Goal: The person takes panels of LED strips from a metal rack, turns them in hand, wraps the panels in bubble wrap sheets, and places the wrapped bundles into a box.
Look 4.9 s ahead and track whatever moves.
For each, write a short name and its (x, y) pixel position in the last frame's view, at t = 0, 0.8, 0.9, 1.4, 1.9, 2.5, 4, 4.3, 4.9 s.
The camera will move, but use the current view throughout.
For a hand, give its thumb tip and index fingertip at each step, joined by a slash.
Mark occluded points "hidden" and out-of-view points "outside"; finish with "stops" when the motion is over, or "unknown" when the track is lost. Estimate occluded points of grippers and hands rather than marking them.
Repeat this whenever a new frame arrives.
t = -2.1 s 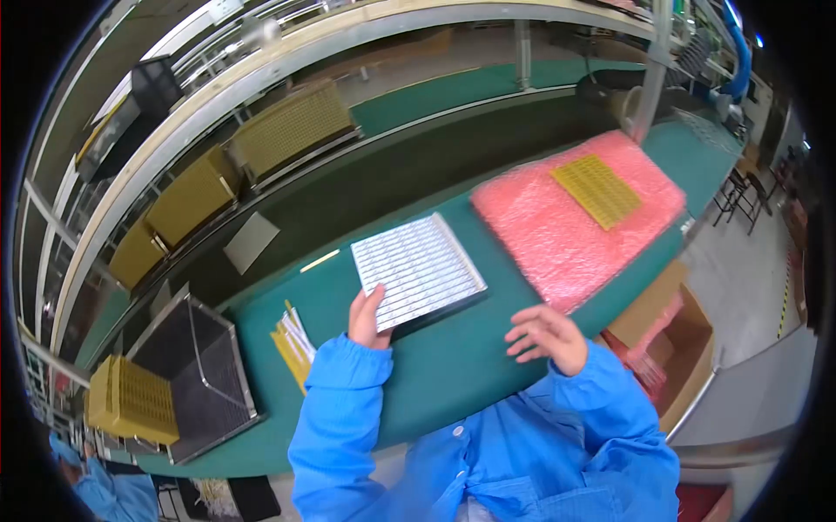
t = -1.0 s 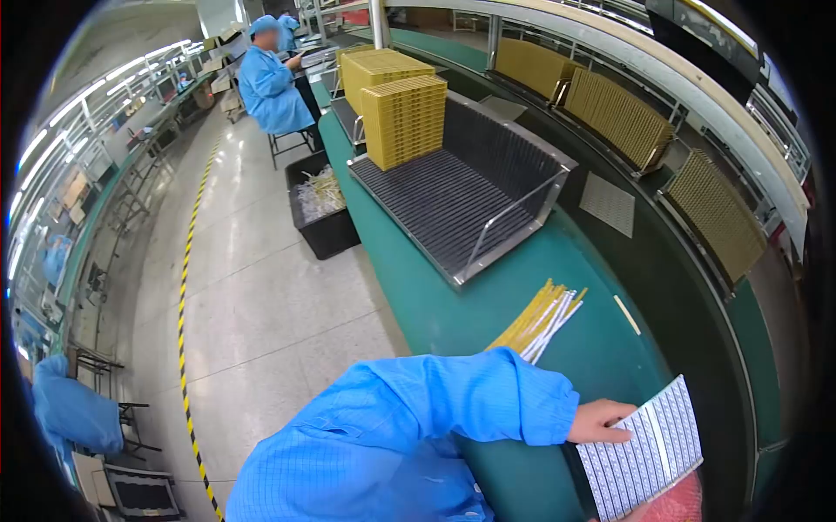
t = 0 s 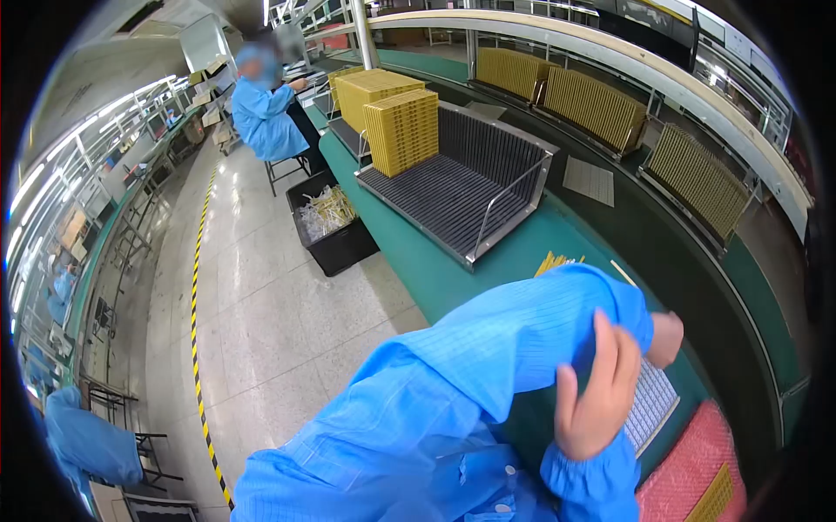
left hand: (647, 355)/(646, 347) (666, 335)/(669, 332) (663, 341)/(668, 337) (563, 383)/(582, 373) (645, 385)/(648, 381) (647, 390)/(660, 387) (644, 372)/(656, 370) (645, 373)/(649, 369) (643, 374)/(649, 370)
right hand: (586, 358)/(602, 329) (644, 339)/(639, 321) (642, 338)/(636, 320) (608, 382)/(613, 346) (630, 397)/(652, 345) (568, 457)/(568, 447) stops

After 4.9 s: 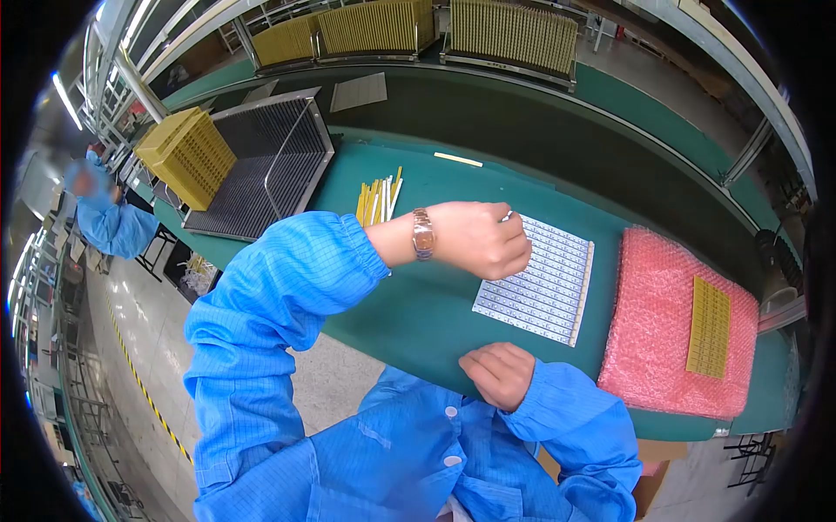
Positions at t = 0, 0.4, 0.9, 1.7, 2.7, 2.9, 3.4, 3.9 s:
white LED strip panel with yellow back: (538, 279) (538, 279) (538, 279) (541, 269) (553, 221) (543, 222) (539, 224) (537, 232)
left hand: (507, 250)/(510, 242) (446, 166)/(458, 164) (395, 272)/(406, 274) (492, 288)/(495, 237) (503, 257)/(517, 235) (520, 301)/(535, 282) stops
right hand: (480, 371)/(471, 362) (481, 367)/(467, 358) (541, 338)/(545, 320) (589, 285)/(586, 266) (616, 269)/(604, 243) (607, 269)/(594, 243) (605, 273)/(592, 251) (606, 282)/(596, 258)

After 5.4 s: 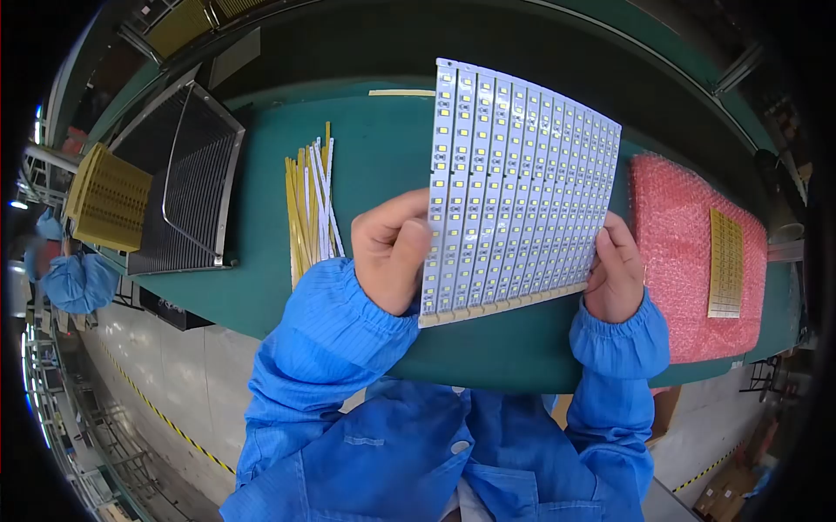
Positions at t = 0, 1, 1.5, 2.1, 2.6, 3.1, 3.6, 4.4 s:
white LED strip panel with yellow back: (520, 196) (510, 196) (534, 211) (535, 223) (529, 225) (527, 223) (523, 218) (222, 182)
left hand: (421, 223)/(458, 196) (379, 187)/(438, 173) (416, 181)/(461, 199) (420, 189)/(475, 209) (413, 180)/(466, 204) (403, 171)/(459, 186) (408, 173)/(454, 186) (169, 302)/(170, 284)
right hand: (604, 232)/(589, 211) (624, 243)/(604, 215) (650, 238)/(610, 211) (647, 234)/(600, 209) (647, 236)/(598, 209) (646, 240)/(602, 207) (639, 243)/(602, 207) (563, 348)/(535, 268)

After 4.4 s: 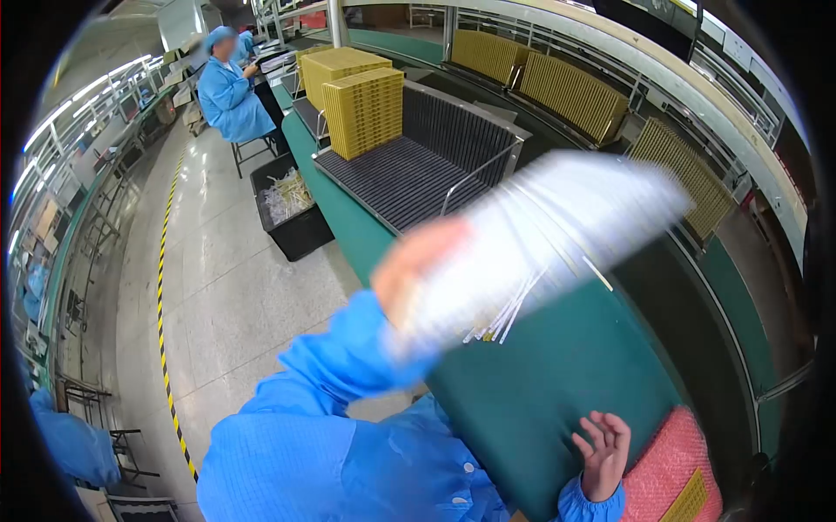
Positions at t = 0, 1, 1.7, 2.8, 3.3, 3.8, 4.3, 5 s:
white LED strip panel with yellow back: (542, 241) (383, 117) (373, 115) stops
white LED strip panel with yellow back: (687, 501) (687, 501) (687, 501) (669, 509) hidden (644, 355) (624, 383) (627, 374)
left hand: (468, 254)/(478, 248) (357, 133)/(346, 130) (344, 130)/(338, 128) outside/(632, 518) outside/(653, 505) (635, 361)/(643, 351) (613, 377)/(625, 366) (594, 417)/(617, 408)
right hand: (613, 450)/(613, 413) (589, 420)/(589, 405) (588, 420)/(588, 404) outside unknown

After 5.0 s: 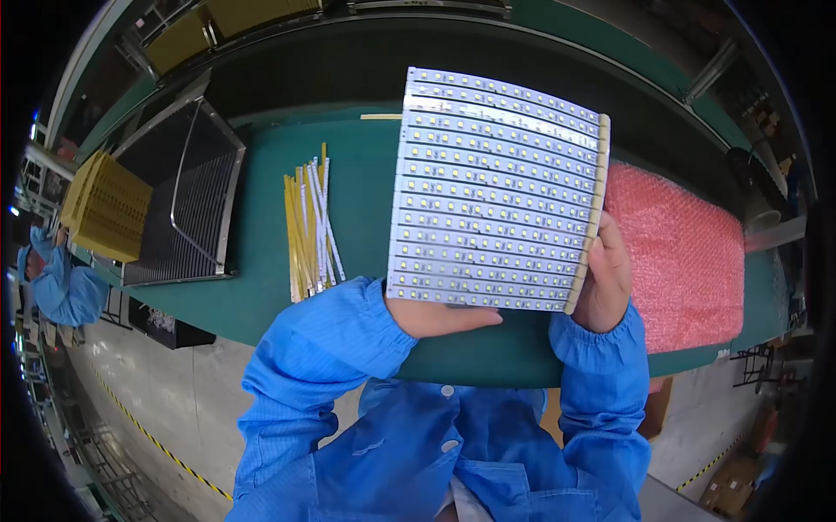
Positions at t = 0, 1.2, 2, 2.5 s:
white LED strip panel with yellow back: (499, 193) (503, 204) (506, 207) (509, 208)
left hand: (483, 291)/(511, 250) (493, 322)/(512, 273) stops
right hand: (600, 239)/(574, 206) (603, 257)/(586, 218) (607, 265)/(591, 223) (604, 256)/(585, 217)

